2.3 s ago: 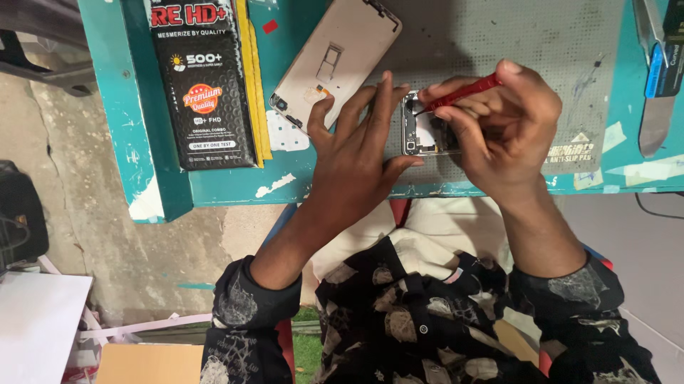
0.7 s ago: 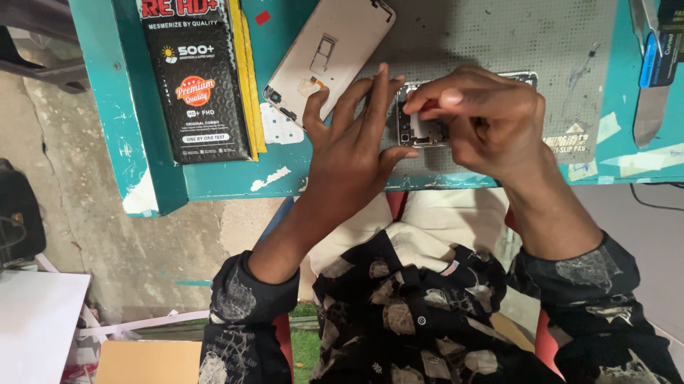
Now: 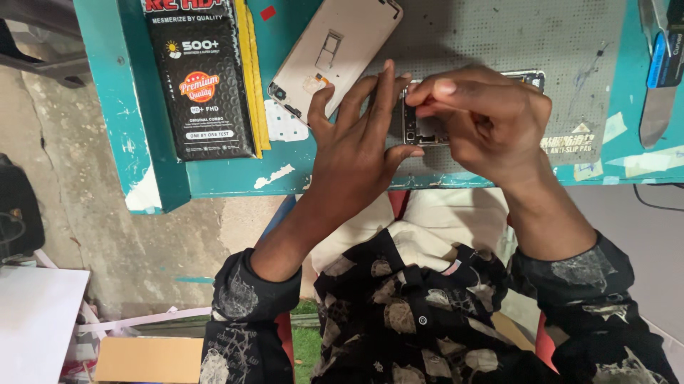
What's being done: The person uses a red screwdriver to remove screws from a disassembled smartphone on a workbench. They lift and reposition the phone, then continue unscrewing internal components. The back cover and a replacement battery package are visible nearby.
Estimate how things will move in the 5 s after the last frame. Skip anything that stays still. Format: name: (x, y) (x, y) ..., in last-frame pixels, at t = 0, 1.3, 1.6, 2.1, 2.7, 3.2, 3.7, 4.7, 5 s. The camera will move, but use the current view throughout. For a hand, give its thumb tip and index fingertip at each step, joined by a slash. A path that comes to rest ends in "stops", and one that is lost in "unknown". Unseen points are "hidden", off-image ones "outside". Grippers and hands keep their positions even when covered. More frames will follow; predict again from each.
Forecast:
red screwdriver: (427, 99) (450, 83) (448, 81) (440, 88) (444, 82) (437, 93) (447, 87) (442, 89) (437, 93)
left hand: (425, 156)/(387, 67) (422, 155)/(393, 69) (425, 154)/(406, 87) (406, 131)/(407, 93) (391, 114)/(405, 100) (398, 116)/(406, 97) (410, 120)/(407, 97) (402, 116)/(405, 95) (404, 116)/(405, 93)
right hand: (436, 93)/(448, 85) (437, 95)/(474, 65) (445, 90)/(476, 56) (420, 111)/(468, 70) (429, 101)/(471, 60) (419, 110)/(460, 74) (442, 96)/(478, 59) (435, 97)/(467, 63) (434, 97)/(458, 67)

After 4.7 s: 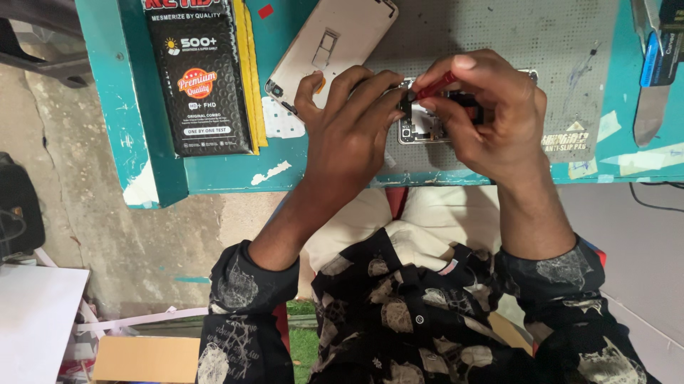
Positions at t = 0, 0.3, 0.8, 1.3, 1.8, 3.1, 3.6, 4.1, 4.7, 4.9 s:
red screwdriver: (435, 86) (430, 90) (429, 93) (434, 84) (439, 80) (432, 86) (447, 74) (439, 79) (431, 88) (429, 88)
left hand: (397, 114)/(400, 93) (399, 114)/(400, 91) (396, 115)/(399, 91) (400, 116)/(403, 92) (375, 117)/(400, 84) (377, 107)/(398, 63) (370, 113)/(398, 64) stops
right hand: (429, 95)/(458, 60) (428, 95)/(449, 63) (428, 91)/(448, 69) (426, 97)/(458, 61) (416, 107)/(468, 55) (419, 112)/(456, 69) (426, 94)/(480, 48) (422, 95)/(465, 51) (420, 96)/(451, 61) (424, 97)/(452, 67)

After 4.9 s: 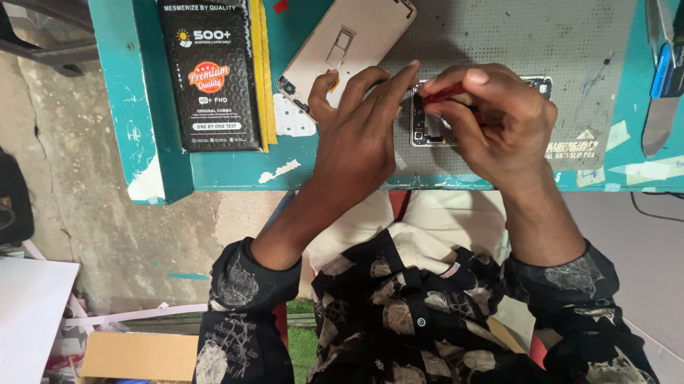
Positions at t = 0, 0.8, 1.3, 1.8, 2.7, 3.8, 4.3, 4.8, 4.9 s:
red screwdriver: (446, 93) (443, 97) (434, 101) (445, 93) (440, 90) (445, 95) (445, 96) (448, 90) (444, 90)
left hand: (382, 113)/(410, 64) (376, 123)/(411, 88) (379, 118)/(407, 99) (379, 119)/(408, 92) (379, 118)/(410, 85) (381, 120)/(410, 94) stops
right hand: (438, 102)/(472, 73) (431, 108)/(469, 82) (446, 92)/(456, 81) (449, 95)/(462, 68) (423, 106)/(464, 65) (428, 107)/(462, 70) (424, 109)/(465, 72) (434, 104)/(473, 64) (423, 117)/(469, 70)

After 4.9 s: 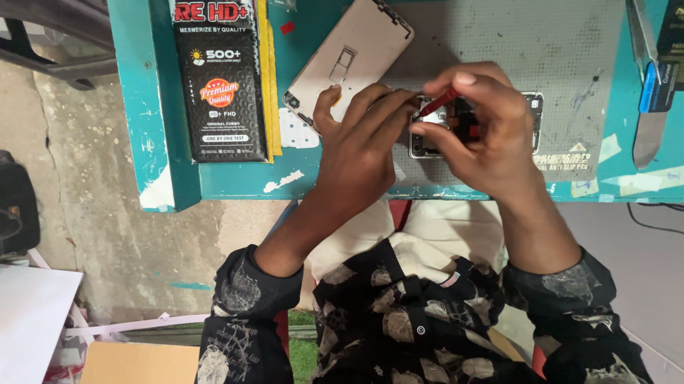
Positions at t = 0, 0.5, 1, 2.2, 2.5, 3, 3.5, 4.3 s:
red screwdriver: (438, 102) (444, 96) (430, 117) (601, 37) (581, 30) (596, 56) stops
opened smartphone with exposed internals: (474, 126) (476, 125) (475, 125) (476, 122) (476, 122) (485, 121) (518, 103) (511, 101)
left hand: (383, 131)/(409, 104) (380, 135)/(408, 104) (382, 130)/(409, 98) (429, 169)/(401, 68) (434, 167)/(410, 72) (433, 161)/(420, 90) (408, 143)/(427, 102) (389, 139)/(426, 91)
right hand: (421, 127)/(462, 84) (426, 113)/(466, 74) (417, 137)/(451, 111) (582, 74)/(607, 44) (592, 87)/(587, 63) (530, 135)/(550, 89) (564, 113)/(590, 108) (572, 103)/(584, 107)

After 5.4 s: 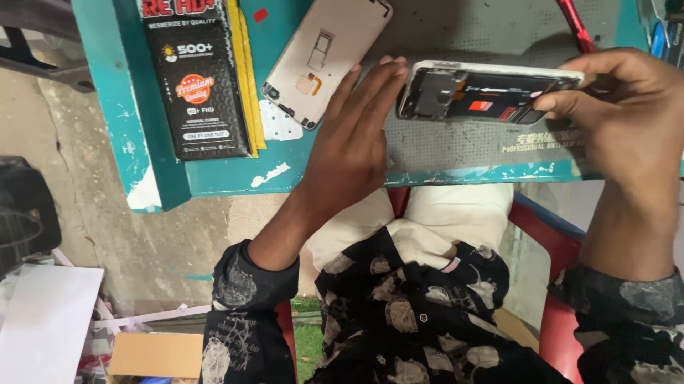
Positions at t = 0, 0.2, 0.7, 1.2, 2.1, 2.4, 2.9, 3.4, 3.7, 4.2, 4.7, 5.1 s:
red screwdriver: (576, 26) (576, 26) (576, 26) (576, 26) (565, 51) (540, 53) (553, 52) (532, 39) stops
opened smartphone with exposed internals: (486, 93) (471, 96) (464, 104) (463, 101) (462, 102) (462, 105) (465, 102) (519, 95) (592, 57) (576, 55) (519, 72) (491, 85)
left hand: (367, 124)/(395, 74) (380, 121)/(391, 71) (418, 145)/(403, 80) (419, 143)/(399, 87) (427, 149)/(400, 88) (428, 149)/(394, 81) (430, 155)/(396, 78) (435, 172)/(414, 81) (424, 165)/(419, 99) (430, 181)/(447, 121) (423, 167)/(434, 131) (424, 153)/(425, 154)
right hand: (542, 86)/(563, 71) (530, 83)/(536, 67) (519, 83)/(527, 59) (513, 94)/(526, 60) (577, 63)/(593, 34) (531, 65)/(554, 55) (501, 161)/(538, 40) (504, 142)/(525, 55) (541, 100)/(570, 64) (530, 96)/(564, 49) (496, 113)/(532, 40) (482, 127)/(497, 52)

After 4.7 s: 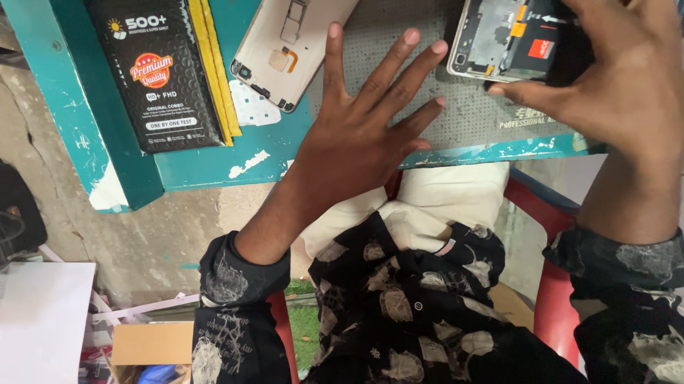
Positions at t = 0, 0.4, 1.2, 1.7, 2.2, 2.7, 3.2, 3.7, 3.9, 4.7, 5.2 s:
red screwdriver: outside outside outside outside outside outside (512, 41) (480, 54) (469, 56) (486, 41) (482, 12)
opened smartphone with exposed internals: (529, 41) (496, 57) (483, 72) (479, 62) (483, 64) (478, 61) (485, 60) (481, 73) stops
left hand: (420, 151)/(432, 111) (421, 136)/(422, 137) (403, 49)/(394, 38) (418, 11)/outside (436, 127)/(396, 0) (431, 129)/(394, 16) (425, 130)/(400, 17) (422, 139)/(399, 29) (423, 138)/(399, 30) (421, 138)/(396, 30) (423, 135)/(381, 21)
right hand: (501, 89)/(545, 1) (485, 105)/(503, 17) (483, 131)/(480, 33) (472, 120)/(476, 20) (538, 31)/outside (503, 49)/outside (484, 75)/(588, 26) (468, 70)/(552, 37) (459, 69)/(532, 39) (473, 57)/(561, 7) (472, 35)/outside

